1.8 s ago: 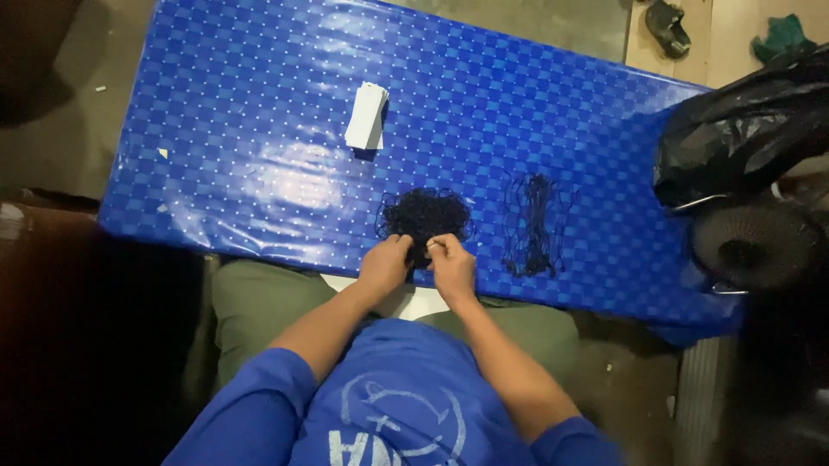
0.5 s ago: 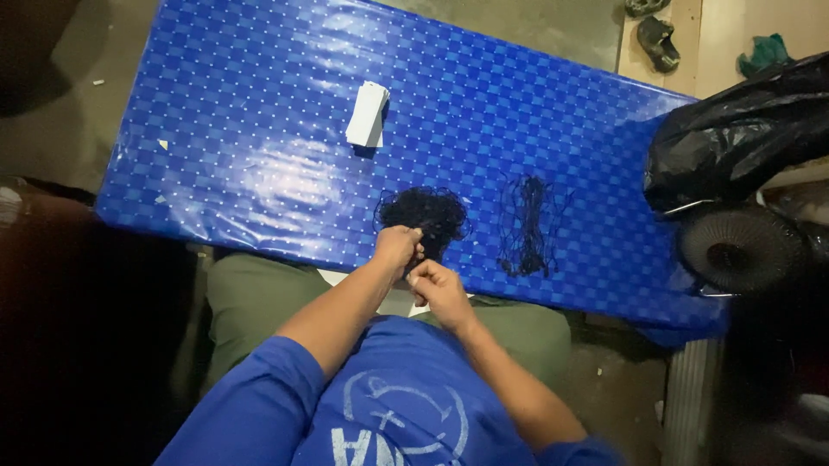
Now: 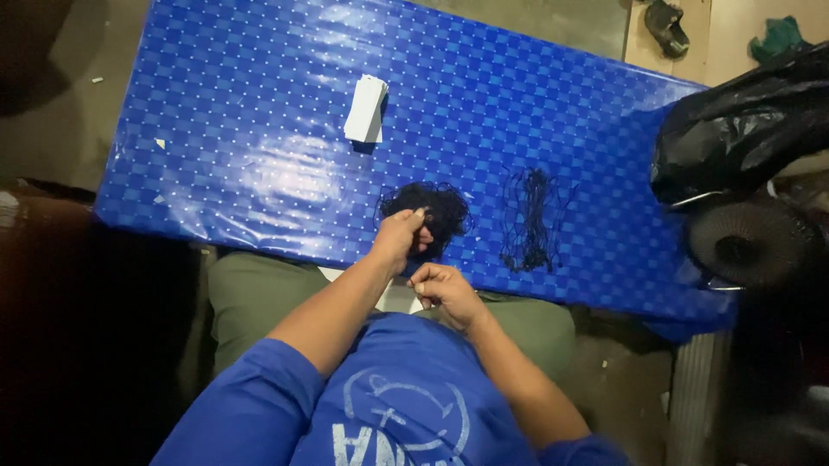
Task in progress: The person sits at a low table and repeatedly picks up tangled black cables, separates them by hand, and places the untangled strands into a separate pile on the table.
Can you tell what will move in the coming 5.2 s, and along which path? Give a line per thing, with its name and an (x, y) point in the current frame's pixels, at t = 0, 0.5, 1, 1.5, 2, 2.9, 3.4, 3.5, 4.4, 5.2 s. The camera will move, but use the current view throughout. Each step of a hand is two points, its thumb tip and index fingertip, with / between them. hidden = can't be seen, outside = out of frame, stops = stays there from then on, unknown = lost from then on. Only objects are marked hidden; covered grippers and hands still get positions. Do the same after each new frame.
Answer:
thin black cable strand: hidden (426, 265) (436, 265) (431, 270) (447, 265) (446, 268) (453, 265) (454, 264) (486, 245) (481, 246)
left hand: (422, 213)/(426, 219) (420, 216)/(421, 219) (412, 222)/(415, 223) (413, 218)/(414, 225) (428, 212)/(424, 213) (411, 219)/(410, 222) (412, 216)/(410, 227) (410, 217)/(408, 228) (405, 223)/(402, 226) (446, 251)/(444, 252)
right hand: (416, 289)/(412, 283) (438, 292)/(431, 288) (454, 285)/(439, 278) (448, 289)/(427, 278) (466, 287)/(449, 280) (463, 285)/(444, 274) (467, 280)/(447, 263) (468, 279)/(449, 261) (504, 265)/(495, 248) (500, 249)/(499, 242)

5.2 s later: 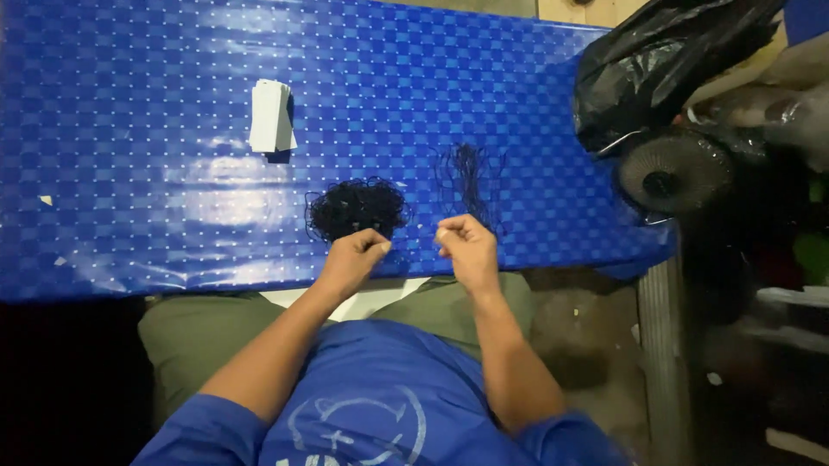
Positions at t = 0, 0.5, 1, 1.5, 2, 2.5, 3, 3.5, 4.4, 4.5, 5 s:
thin black cable strand: (422, 234) (447, 234) (451, 232) (458, 207) hidden hidden hidden hidden hidden hidden hidden
left hand: (389, 247)/(388, 248) (377, 260)/(376, 260) (365, 268)/(346, 222) (374, 275)/(349, 227) (376, 273)/(352, 224) (376, 277)/(353, 225) (377, 277)/(353, 226) (373, 271)/(353, 221) (348, 229)/(346, 225) (351, 228)/(349, 224) (361, 241)/(356, 241)
right hand: (441, 233)/(440, 227) (463, 228)/(466, 217) (455, 228)/(451, 219) (465, 200)/(457, 194) (504, 110)/(499, 82) (472, 209)/(472, 185) (456, 251)/(461, 225) (453, 256)/(455, 232) (436, 252)/(435, 231) (422, 248)/(419, 229) (368, 236)/(366, 235)

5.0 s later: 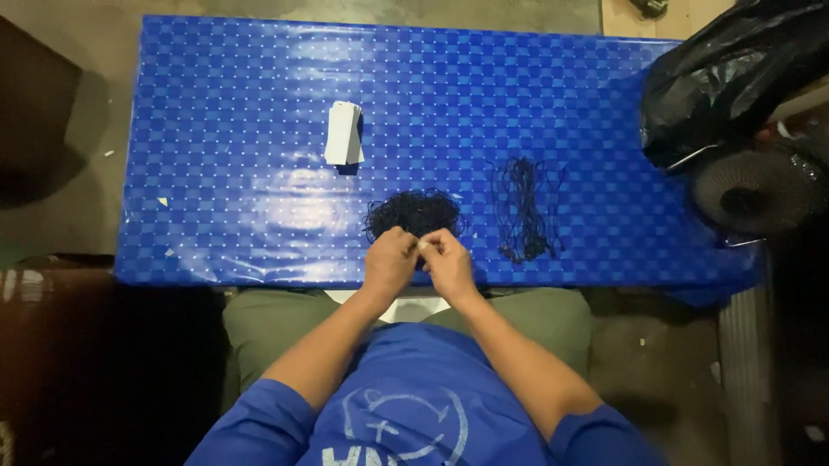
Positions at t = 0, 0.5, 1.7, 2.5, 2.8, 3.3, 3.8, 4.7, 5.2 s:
thin black cable strand: hidden hidden (412, 275) (411, 278) (415, 275) (416, 282) (425, 279) (431, 272) (433, 272)
left hand: (417, 249)/(412, 249) (412, 255)/(409, 261) (409, 227)/(411, 228) (418, 235)/(416, 221) (422, 233)/(420, 225) (410, 234)/(408, 235) (419, 228)/(417, 230) (411, 235)/(409, 237) (406, 231)/(403, 240)
right hand: (424, 244)/(422, 243) (429, 256)/(431, 257) (417, 282)/(414, 284) (420, 292)/(410, 285) (427, 290)/(418, 282) (427, 296)/(414, 290) (434, 300)/(425, 295) (446, 287)/(432, 279) (445, 288)/(432, 279)

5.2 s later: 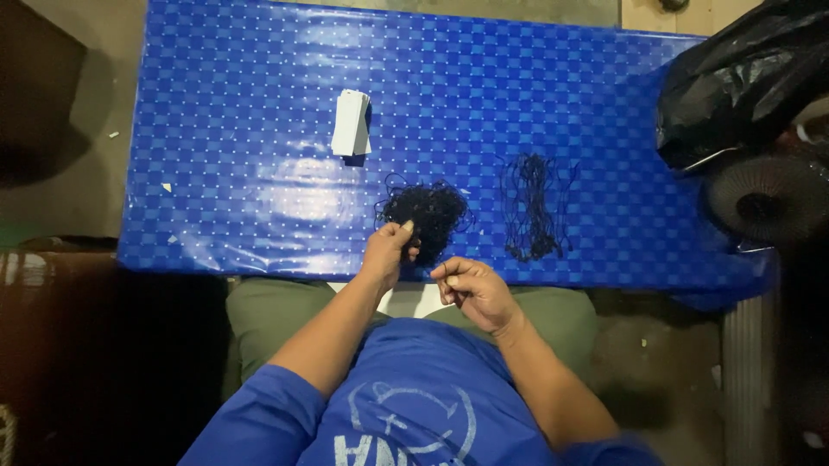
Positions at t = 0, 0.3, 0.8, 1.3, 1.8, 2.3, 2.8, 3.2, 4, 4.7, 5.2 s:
thin black cable strand: (438, 267) (442, 266) (442, 274) (436, 279) (436, 279) (473, 239) (477, 235) (473, 239) (463, 240) (471, 249) (462, 234)
left hand: (412, 224)/(408, 232) (417, 233)/(409, 230) (414, 217)/(414, 228) (405, 232)/(405, 232) (413, 237)/(405, 234) (412, 234)/(409, 233) (421, 238)/(421, 238) (426, 236)/(426, 232) (393, 212)/(419, 231) (380, 211)/(418, 234) (416, 222)/(416, 225)
right hand: (449, 284)/(437, 274) (451, 285)/(440, 277) (455, 299)/(441, 295) (450, 301)/(437, 301) (449, 303)/(436, 301) (486, 246)/(481, 238) (506, 236)/(501, 229) (492, 243)/(485, 236) (471, 246)/(462, 241) (488, 260)/(479, 259) (473, 246)/(466, 239)

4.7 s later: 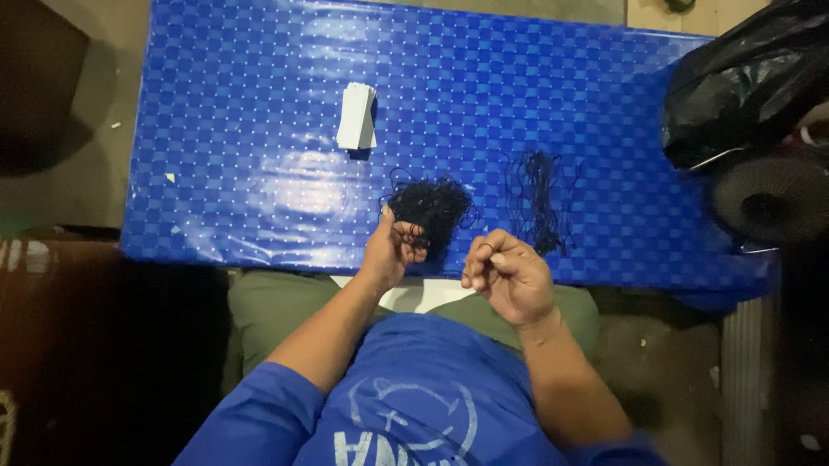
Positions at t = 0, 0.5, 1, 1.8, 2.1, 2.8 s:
thin black cable strand: (475, 246) (467, 231) (463, 234) (420, 273) (429, 277) (417, 270)
left hand: (384, 207)/(421, 231) (419, 219)/(419, 222) (445, 224)/(454, 209) (409, 292)/(406, 292) (418, 301)/(412, 295) (404, 274)/(398, 277)
right hand: (493, 257)/(484, 255) (477, 243)/(470, 236) (470, 238)/(464, 233) (428, 281)/(428, 273) (442, 284)/(441, 282) (428, 268)/(438, 270)

